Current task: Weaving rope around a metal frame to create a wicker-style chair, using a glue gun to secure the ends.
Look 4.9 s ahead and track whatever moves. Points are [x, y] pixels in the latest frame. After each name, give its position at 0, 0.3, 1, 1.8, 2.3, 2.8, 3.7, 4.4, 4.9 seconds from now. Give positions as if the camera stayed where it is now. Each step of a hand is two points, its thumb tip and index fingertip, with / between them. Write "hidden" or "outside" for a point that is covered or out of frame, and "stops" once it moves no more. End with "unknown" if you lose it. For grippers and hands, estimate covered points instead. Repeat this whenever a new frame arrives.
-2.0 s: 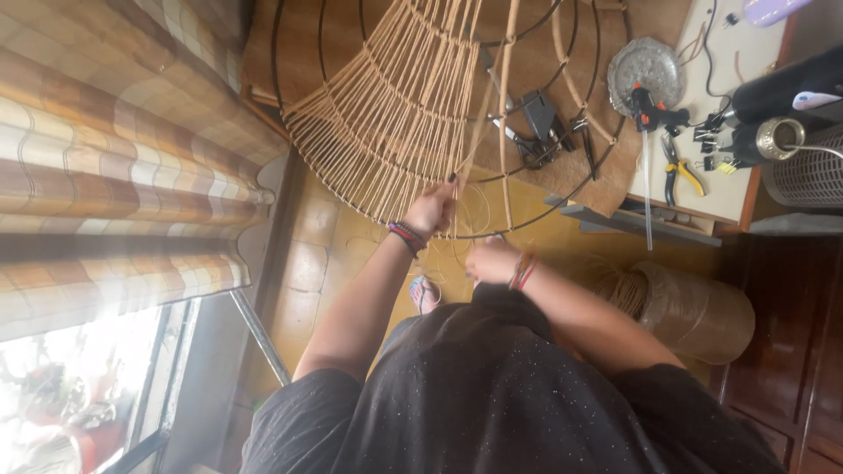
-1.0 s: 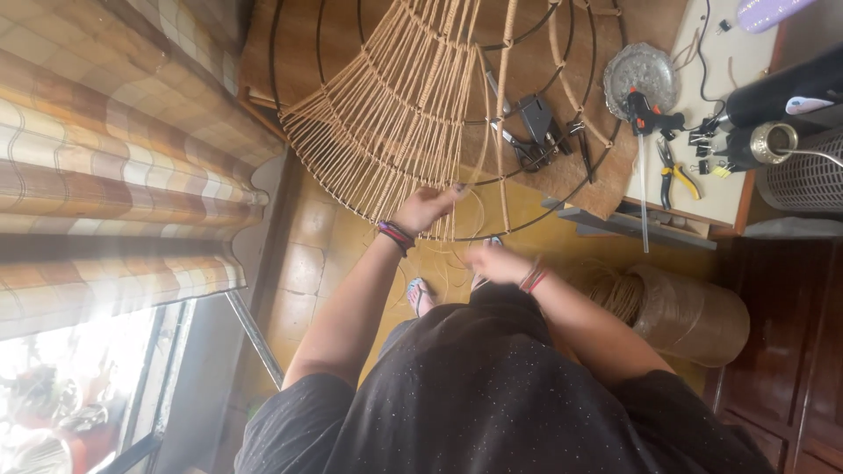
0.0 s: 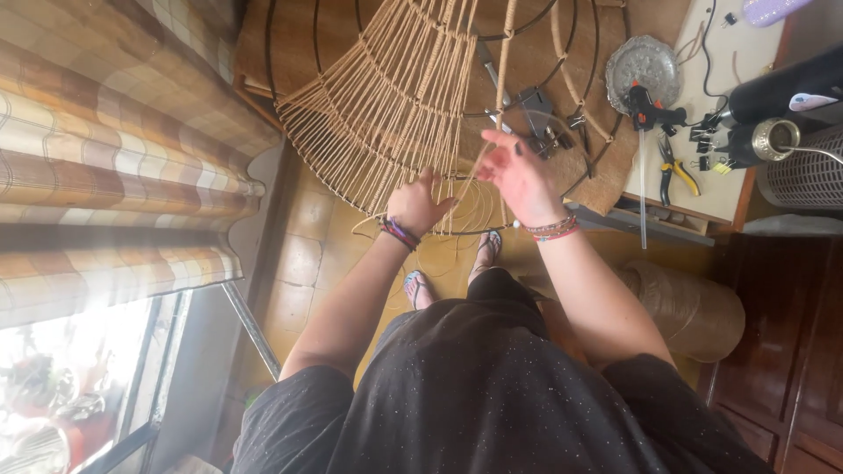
tan weaving rope strand: [472, 174] [481, 238] [477, 22] [486, 46] outside outside [518, 76] [496, 113] [509, 155]
left hand: [458, 195]/[438, 186] [423, 181]/[424, 184] [431, 134]/[434, 91] [496, 86]/[498, 69] outside outside [486, 144]/[487, 158] [485, 114]/[486, 144] [489, 147]/[479, 148]
right hand: [506, 154]/[479, 146] [495, 245]/[487, 232] [502, 10]/[479, 15] [474, 27]/[472, 40] outside outside outside [501, 165]/[502, 121] [493, 201]/[482, 181]

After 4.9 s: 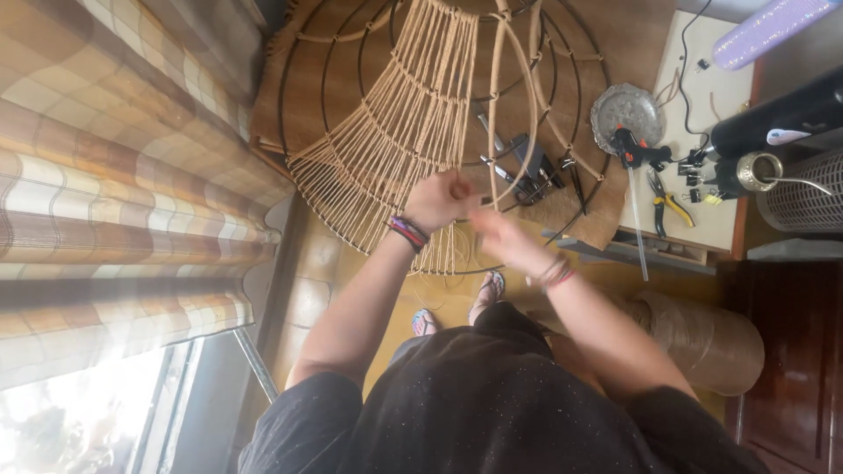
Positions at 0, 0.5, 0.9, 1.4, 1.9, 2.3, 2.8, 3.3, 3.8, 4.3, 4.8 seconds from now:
tan weaving rope strand: [498, 199] [487, 214] [502, 210] [482, 213] [490, 176] [514, 168] [487, 192] [499, 181] [489, 190] [499, 195] [488, 195]
left hand: [479, 193]/[471, 193] [470, 200]/[454, 188] [486, 210]/[468, 188] [467, 207]/[450, 190] [464, 193]/[459, 187] [465, 194]/[453, 189] [460, 188]/[460, 182] [443, 170]/[459, 181] [470, 182]/[457, 197] [476, 192]/[459, 197] [474, 196]/[452, 195]
right hand: [486, 242]/[475, 223] [501, 203]/[487, 189] [494, 248]/[478, 221] [495, 200]/[486, 188] [508, 213]/[499, 237] [505, 203]/[489, 203] [496, 217]/[487, 212] [529, 99]/[538, 82] [476, 232]/[468, 209] [495, 219]/[476, 203] [486, 214]/[476, 212]

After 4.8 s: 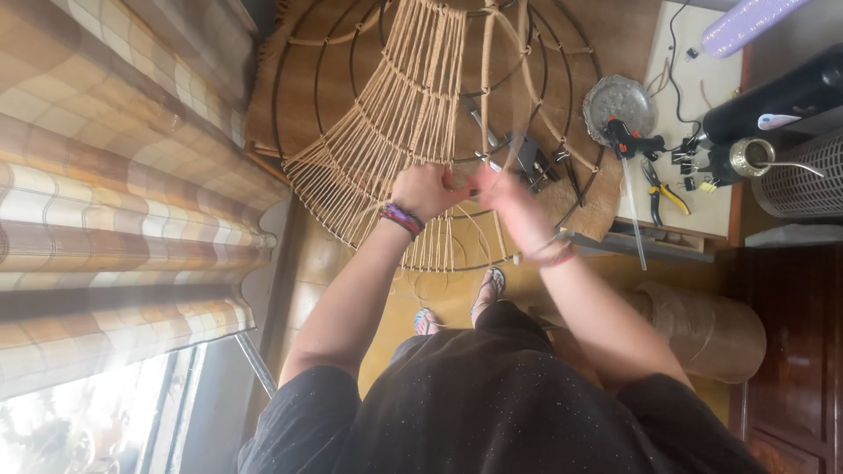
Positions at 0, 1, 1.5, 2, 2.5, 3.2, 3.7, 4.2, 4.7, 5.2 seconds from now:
tan weaving rope strand: [485, 192] [479, 196] [479, 200] [483, 206] [504, 164] [473, 153] [490, 188] [455, 61] [470, 6] outside
left hand: [471, 194]/[449, 193] [465, 193]/[437, 191] [462, 192]/[440, 189] [459, 183]/[442, 185] [460, 182]/[444, 185] [433, 166]/[436, 170] [461, 162]/[452, 174] [443, 118]/[454, 70] [476, 75]/[475, 31] [476, 69]/[465, 31]
right hand: [483, 211]/[473, 210] [493, 196]/[478, 190] [496, 186]/[484, 172] [495, 195]/[479, 182] [503, 194]/[486, 202] [493, 110]/[496, 88] [478, 230]/[465, 206] [501, 211]/[496, 204] outside outside

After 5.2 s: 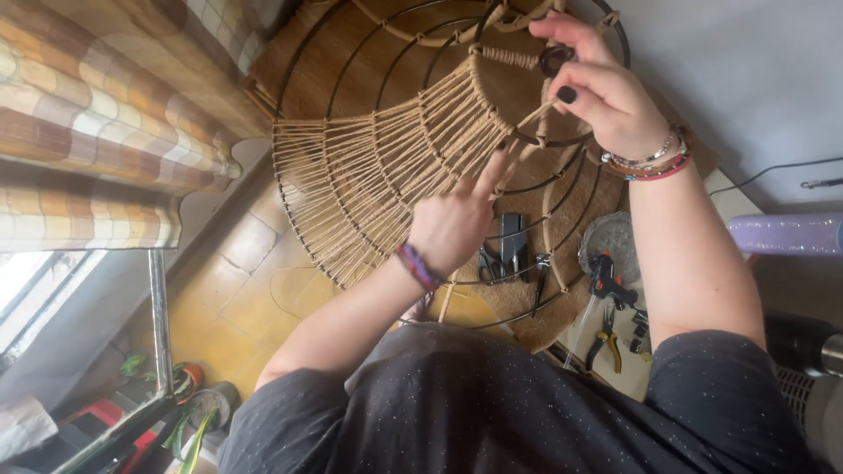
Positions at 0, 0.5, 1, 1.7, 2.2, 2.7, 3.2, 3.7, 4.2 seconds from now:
tan weaving rope strand: [533, 115] [603, 189] [508, 265] [473, 272] [453, 278] [421, 326] [453, 275] [447, 304] [463, 274]
left hand: [488, 194]/[498, 152] [509, 146]/[534, 150] [465, 227]/[478, 240] [462, 273]/[437, 264] [423, 265]/[431, 273] [421, 264]/[424, 289] [434, 282]/[421, 293] [429, 290]/[416, 293] [430, 304]/[415, 288]
right hand: [552, 101]/[556, 117] [553, 303]/[567, 295] [426, 326]/[429, 326] [497, 270]/[531, 249] [452, 321]/[447, 321] [384, 350]/[380, 360] [430, 315]/[449, 300] [485, 287]/[475, 260] [455, 314]/[445, 293]

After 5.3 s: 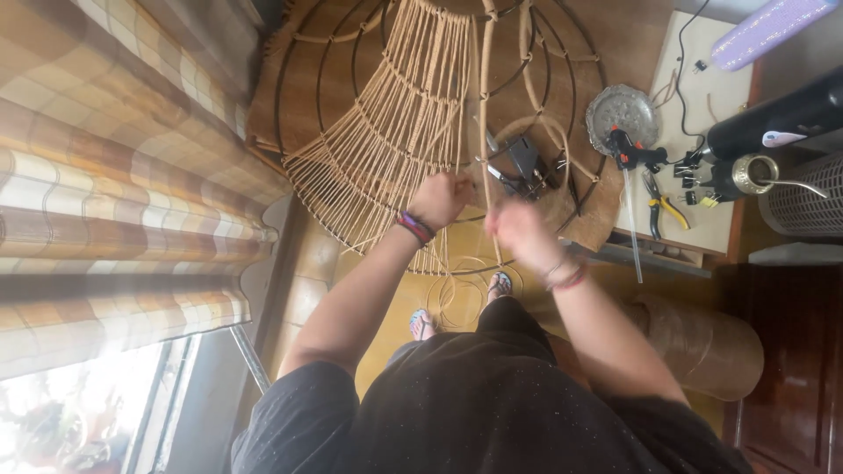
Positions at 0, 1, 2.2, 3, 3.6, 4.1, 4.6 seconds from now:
tan weaving rope strand: [485, 171] [468, 151] [516, 161] [495, 184] [510, 155] [485, 180] [485, 184]
left hand: [466, 190]/[463, 201] [458, 168]/[481, 189] [457, 192]/[449, 199] [465, 198]/[447, 203] [456, 194]/[446, 199] [461, 187]/[459, 198] [462, 181]/[462, 195]
right hand: [502, 220]/[488, 232] [536, 77]/[503, 47] [506, 206]/[493, 211] [486, 231]/[475, 208] [503, 189]/[484, 182] [498, 223]/[490, 231] [495, 233]/[490, 239]

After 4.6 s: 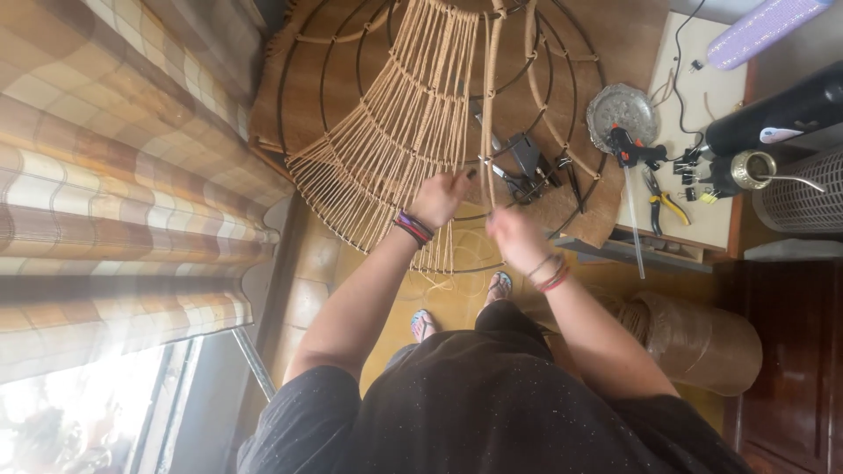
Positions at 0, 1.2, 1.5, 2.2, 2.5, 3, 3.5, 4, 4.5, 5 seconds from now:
tan weaving rope strand: [490, 182] [495, 188] [476, 199] [511, 168] [523, 156] [485, 158] [471, 135] [468, 122] [472, 107] [477, 116]
left hand: [468, 179]/[467, 193] [477, 189]/[460, 196] [470, 180]/[468, 205] [482, 178]/[479, 191] [452, 165]/[466, 177] [472, 134]/[485, 158] [464, 145]/[478, 167] [466, 134]/[483, 150] [484, 129]/[488, 138] [483, 151]/[487, 155]
right hand: [501, 230]/[496, 236] [511, 191]/[495, 195] [504, 283]/[500, 278] [504, 179]/[499, 146] [504, 286]/[507, 297] [506, 223]/[501, 214] [524, 112]/[513, 111] [488, 106]/[483, 93] [473, 104]/[478, 101] [503, 80]/[485, 68]

